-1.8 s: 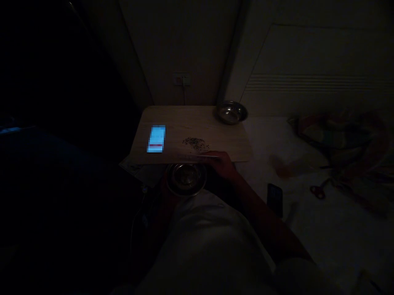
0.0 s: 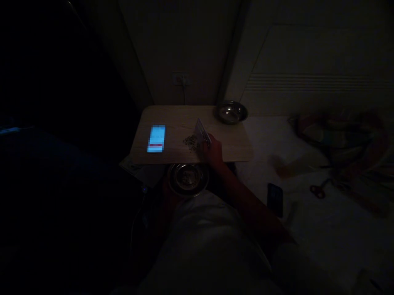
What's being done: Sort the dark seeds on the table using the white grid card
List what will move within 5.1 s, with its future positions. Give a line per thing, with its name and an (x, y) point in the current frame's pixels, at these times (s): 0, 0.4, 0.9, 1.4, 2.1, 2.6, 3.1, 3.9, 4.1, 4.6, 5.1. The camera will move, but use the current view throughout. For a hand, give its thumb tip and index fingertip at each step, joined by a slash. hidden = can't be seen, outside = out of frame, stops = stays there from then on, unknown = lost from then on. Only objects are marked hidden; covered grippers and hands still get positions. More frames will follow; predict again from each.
white grid card: (202, 135) (212, 135) (202, 145) (214, 133) (228, 139) (230, 148) (230, 161) (213, 143) (217, 140) (210, 142) (211, 147)
steel bowl: (188, 179) (189, 178) (189, 177) (190, 178) (193, 179) stops
left hand: (168, 175)/(175, 169) (169, 174)/(175, 169) (169, 174)/(174, 169) (170, 173)/(176, 168) (175, 174)/(181, 171) (177, 174)/(182, 169) (181, 175)/(187, 172) stops
right hand: (204, 141)/(203, 133) (219, 138)/(219, 135) (209, 146)/(208, 144) (220, 135)/(220, 132) (234, 142)/(232, 139) (237, 150)/(235, 148) (234, 163)/(231, 161) (218, 146)/(218, 143) (221, 143)/(221, 140) (215, 144)/(215, 142) (216, 149)/(215, 146)

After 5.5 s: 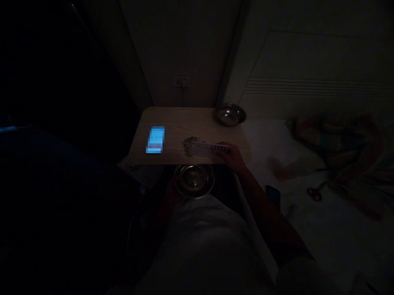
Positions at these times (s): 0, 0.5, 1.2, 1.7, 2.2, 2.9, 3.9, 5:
white grid card: (211, 150) (212, 153) (212, 155) (210, 158) (219, 154) (214, 151) (213, 154) (215, 155)
right hand: (215, 152)/(214, 149) (217, 154)/(217, 151) (218, 156)/(218, 154) (217, 158)/(219, 156) (225, 156)/(225, 153) (220, 153)/(220, 151) (219, 156)/(219, 154) (220, 156)/(222, 155)

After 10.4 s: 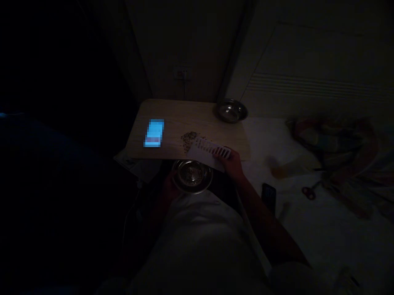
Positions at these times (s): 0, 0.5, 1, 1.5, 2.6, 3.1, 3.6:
white grid card: (209, 152) (216, 145) (215, 145) (215, 146) (210, 151) (209, 150) (211, 147)
right hand: (216, 155)/(216, 152) (222, 148)/(223, 145) (220, 149)/(220, 146) (220, 150)/(220, 148) (216, 155)/(217, 154) (215, 153)/(216, 151) (216, 151)/(217, 148)

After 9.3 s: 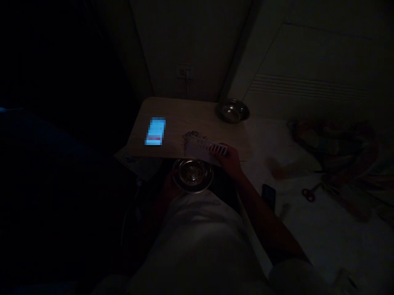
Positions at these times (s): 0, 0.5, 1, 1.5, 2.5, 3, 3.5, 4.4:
white grid card: (206, 149) (205, 148) (205, 149) (204, 150) (207, 148) (216, 142) (212, 143) (214, 149)
right hand: (213, 153)/(213, 151) (212, 151)/(212, 149) (211, 152)/(211, 150) (211, 154)/(210, 151) (213, 153)/(213, 150) (222, 146)/(222, 143) (217, 147)/(217, 144) (219, 153)/(220, 151)

